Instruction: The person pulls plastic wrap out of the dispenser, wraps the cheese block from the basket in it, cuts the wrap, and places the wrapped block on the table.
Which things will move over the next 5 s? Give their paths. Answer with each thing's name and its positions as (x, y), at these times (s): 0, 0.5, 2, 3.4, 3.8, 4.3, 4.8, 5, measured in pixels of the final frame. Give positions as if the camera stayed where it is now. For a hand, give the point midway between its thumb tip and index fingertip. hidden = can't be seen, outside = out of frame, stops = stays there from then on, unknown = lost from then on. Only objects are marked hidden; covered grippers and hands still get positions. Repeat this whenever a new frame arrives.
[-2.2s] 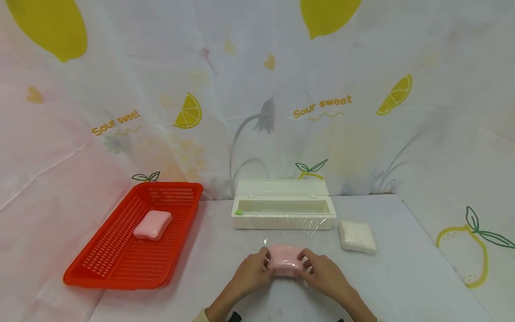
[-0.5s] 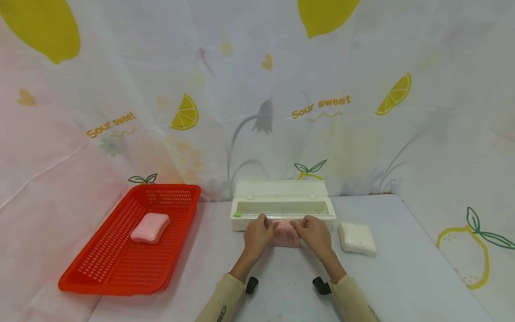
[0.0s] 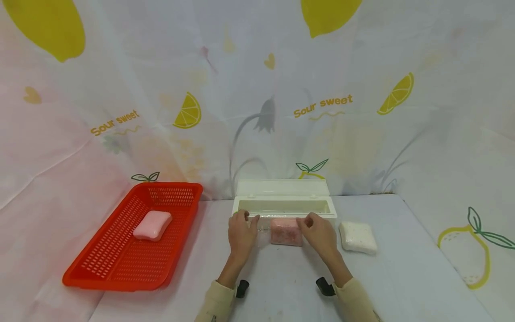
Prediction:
left hand: (250, 217) (237, 211) stops
right hand: (298, 224) (298, 225) (232, 213) (241, 213) (244, 213) (247, 213) (252, 213) (256, 213)

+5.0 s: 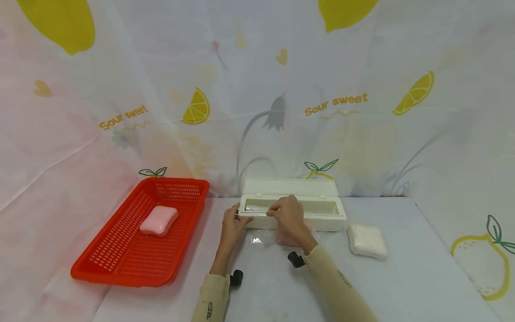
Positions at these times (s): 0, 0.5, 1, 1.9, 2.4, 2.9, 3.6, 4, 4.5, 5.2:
clear plastic wrap sheet: (281, 232) (281, 232) (281, 232) (281, 232) (281, 232) (281, 232) (296, 231) stops
left hand: (243, 211) (243, 211) (242, 210) (242, 212) (243, 214) (247, 216) (252, 221) (257, 223) (263, 223) (271, 227)
right hand: (263, 212) (273, 214) (335, 216) (339, 213) (339, 218) (336, 220) (332, 225) (324, 228) (315, 235) (314, 239)

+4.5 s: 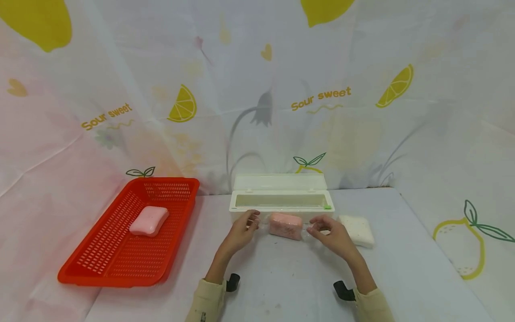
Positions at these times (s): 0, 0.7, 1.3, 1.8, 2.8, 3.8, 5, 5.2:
pink cheese block: (285, 225) (285, 226) (285, 228) (286, 230) (284, 233) (284, 233) (282, 234) (282, 238)
clear plastic wrap sheet: (285, 225) (285, 226) (285, 227) (286, 228) (284, 233) (284, 233) (282, 234) (282, 238)
left hand: (254, 218) (262, 222) stops
right hand: (305, 228) (304, 232) (307, 231) (305, 226) (296, 237) (299, 239) (296, 246) (297, 250)

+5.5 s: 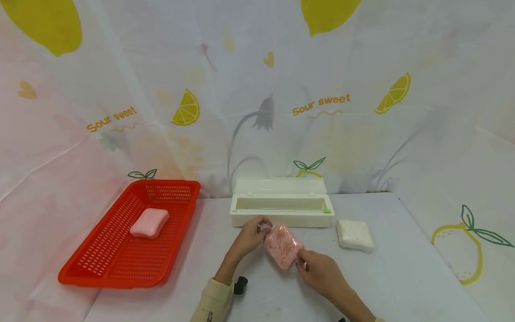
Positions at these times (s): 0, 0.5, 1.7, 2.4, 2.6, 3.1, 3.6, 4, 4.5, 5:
pink cheese block: (283, 247) (283, 267) (281, 269) stops
clear plastic wrap sheet: (283, 247) (283, 267) stops
left hand: (267, 229) (275, 243) (270, 271) (274, 306) (274, 306) (272, 294) (270, 287) (274, 281) (270, 274) (269, 272)
right hand: (295, 266) (286, 290) (281, 292) (279, 308) (277, 306) (276, 298) (279, 290) (280, 283) stops

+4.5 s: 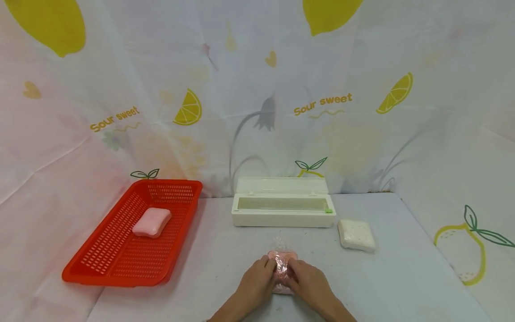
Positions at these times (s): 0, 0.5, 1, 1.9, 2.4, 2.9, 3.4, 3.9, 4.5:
pink cheese block: (282, 271) (282, 271) (283, 271) (282, 266) (277, 268) (276, 267) (277, 266) (281, 262) (279, 261)
left hand: (271, 274) (270, 272) (286, 274) (288, 286) (274, 279) (287, 280) (281, 280) (285, 279) (282, 284)
right hand: (281, 279) (281, 279) (283, 275) (302, 262) (302, 265) (301, 266) (303, 262) (299, 268) (290, 285)

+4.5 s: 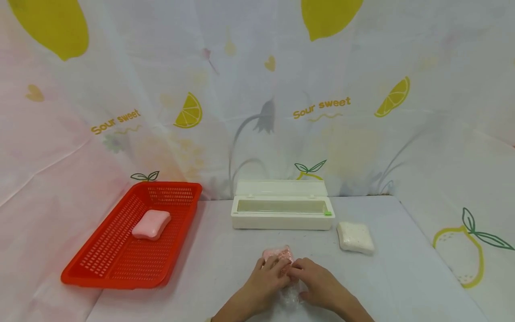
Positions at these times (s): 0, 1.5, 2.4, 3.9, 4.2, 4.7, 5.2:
pink cheese block: (278, 263) (282, 268) (281, 270) (284, 278) stops
left hand: (281, 287) (276, 269) (276, 286) (273, 268) (271, 262) (275, 270) (271, 267)
right hand: (289, 287) (283, 273) (278, 281) (286, 266) (289, 263) (286, 270) (281, 271)

